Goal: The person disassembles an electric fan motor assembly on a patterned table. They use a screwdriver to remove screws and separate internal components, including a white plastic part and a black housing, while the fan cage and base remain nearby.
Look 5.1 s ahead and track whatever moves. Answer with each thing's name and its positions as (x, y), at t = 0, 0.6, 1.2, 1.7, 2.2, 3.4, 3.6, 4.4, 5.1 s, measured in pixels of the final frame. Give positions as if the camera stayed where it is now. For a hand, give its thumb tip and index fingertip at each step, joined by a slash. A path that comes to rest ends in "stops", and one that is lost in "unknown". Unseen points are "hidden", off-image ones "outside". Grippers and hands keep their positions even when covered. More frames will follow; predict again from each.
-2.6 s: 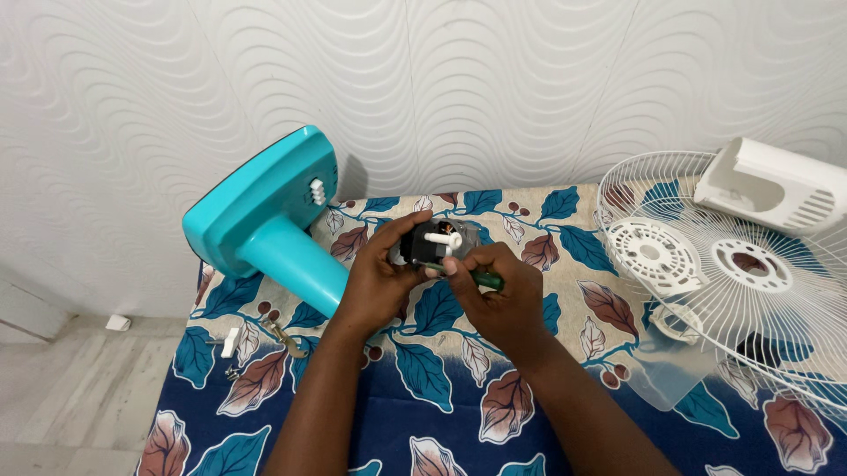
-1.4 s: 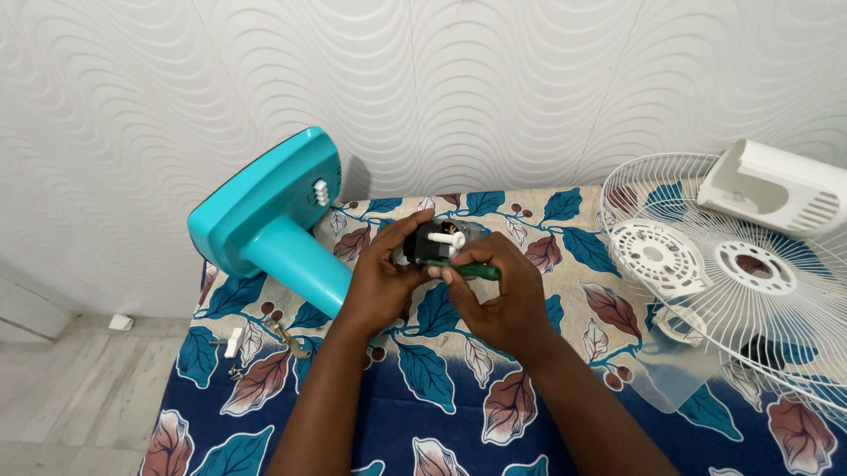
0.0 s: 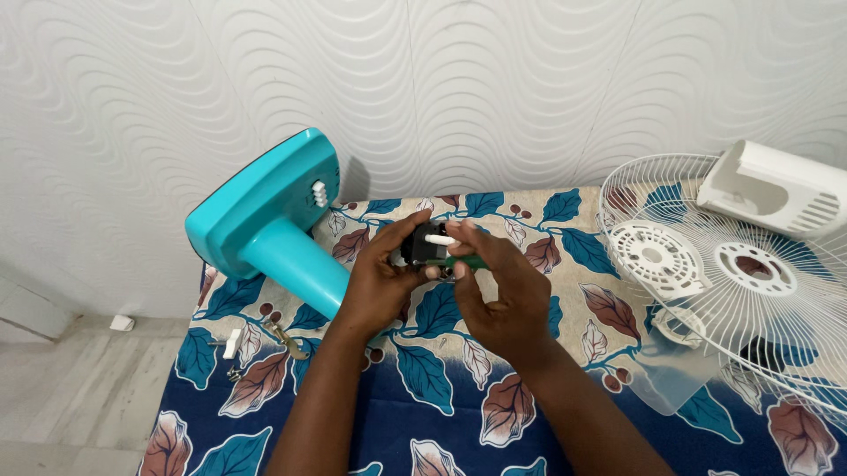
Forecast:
left hand: (443, 273)/(429, 213) (442, 270)/(427, 213) (442, 275)/(428, 209) (440, 270)/(429, 210) (441, 270)/(429, 208) (440, 268)/(429, 214) (439, 263)/(421, 214) (435, 264)/(410, 215) (436, 264)/(412, 214)
right hand: (456, 265)/(469, 222) (451, 269)/(470, 244) (458, 259)/(486, 222) (458, 267)/(477, 224) (449, 266)/(480, 235) (453, 265)/(481, 232) (454, 262)/(478, 223) (452, 258)/(472, 234) (451, 259)/(466, 234)

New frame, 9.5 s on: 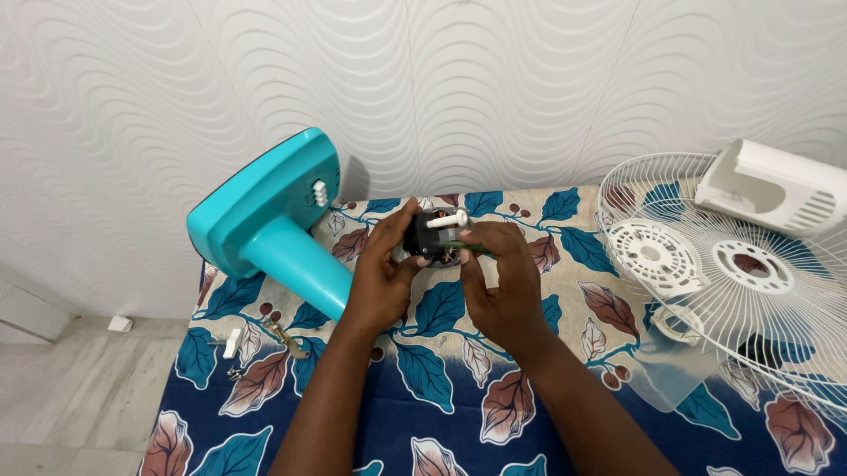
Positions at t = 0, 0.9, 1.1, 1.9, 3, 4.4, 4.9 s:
green-handled screwdriver: (468, 246) (461, 261) (461, 267) (436, 289) (481, 251) (479, 244) (484, 239)
black gearbox housing with white pin: (426, 231) (416, 224) (415, 223) (412, 221) (418, 225) (430, 230) (430, 230)
left hand: (427, 264)/(416, 199) (422, 252)/(403, 196) (420, 250)/(400, 195) (414, 243)/(394, 191) (421, 247)/(404, 208) (427, 259)/(416, 214) (428, 259)/(416, 213)
right hand: (463, 255)/(468, 238) (449, 265)/(461, 249) (445, 266)/(458, 256) (411, 300)/(412, 280) (467, 252)/(468, 242) (462, 252)/(493, 219) (470, 243)/(506, 201)

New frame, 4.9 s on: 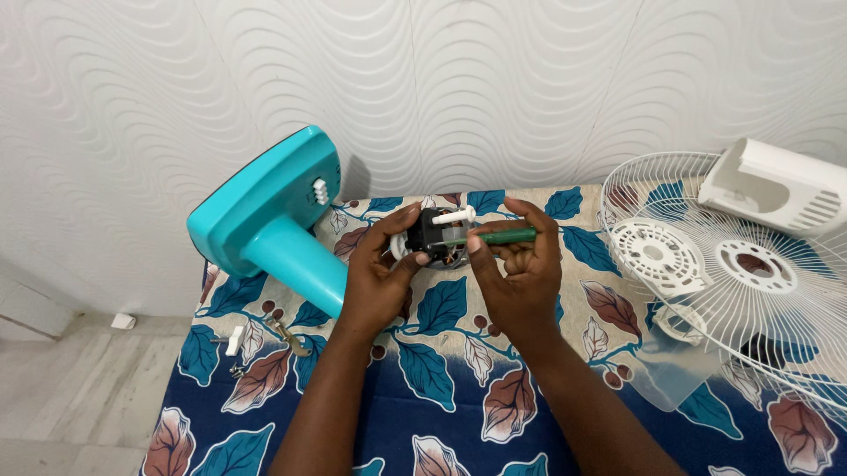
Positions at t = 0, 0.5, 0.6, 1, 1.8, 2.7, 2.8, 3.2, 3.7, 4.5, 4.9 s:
right hand: (472, 243)/(508, 201) (480, 241)/(510, 197) (480, 240)/(513, 195) (480, 241)/(514, 197) (475, 243)/(506, 202) (479, 241)/(513, 200) (481, 241)/(517, 200) (483, 240)/(514, 190) (488, 234)/(521, 184) (497, 235)/(520, 191) (497, 234)/(524, 190)

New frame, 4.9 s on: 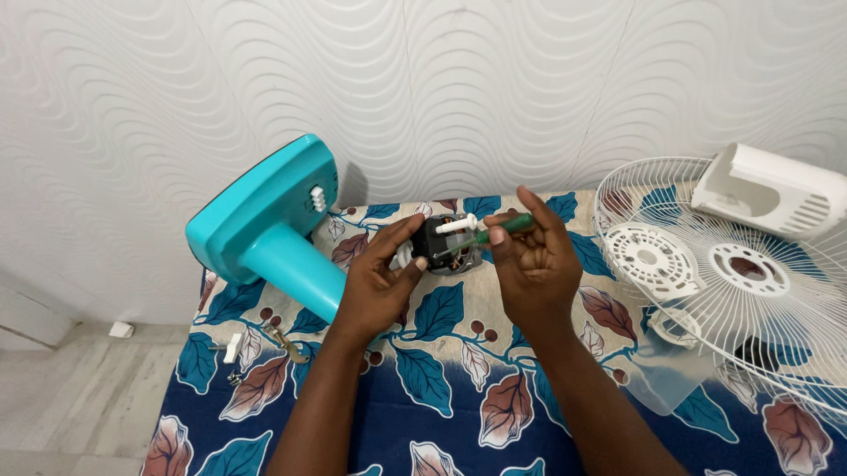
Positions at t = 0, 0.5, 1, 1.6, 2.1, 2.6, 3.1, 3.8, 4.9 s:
green-handled screwdriver: (495, 231) (493, 238) (494, 238) (492, 236) (490, 231) (492, 231) (489, 234) (491, 241) (489, 248)
right hand: (495, 237)/(521, 194) (496, 238)/(521, 192) (495, 234)/(525, 190) (478, 243)/(521, 190) (482, 240)/(517, 190) (485, 239)/(520, 190) (489, 237)/(517, 191) (490, 241)/(513, 195) (472, 249)/(506, 204)

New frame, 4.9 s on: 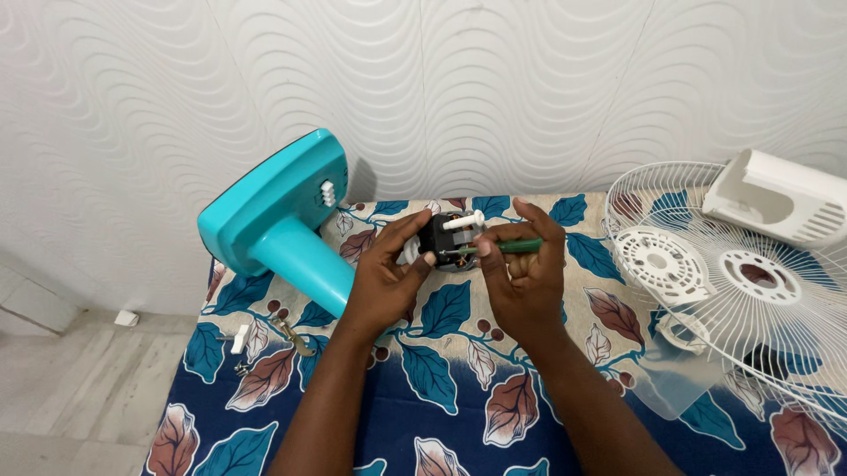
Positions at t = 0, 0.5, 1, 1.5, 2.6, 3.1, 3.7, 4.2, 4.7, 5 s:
right hand: (482, 248)/(518, 204) (497, 254)/(503, 231) (449, 261)/(457, 257) (444, 261)/(452, 253) (449, 264)/(453, 250) (454, 259)/(458, 250) (452, 259)/(457, 250) (458, 269)/(453, 249) (459, 249)/(472, 240) (469, 240)/(478, 237)

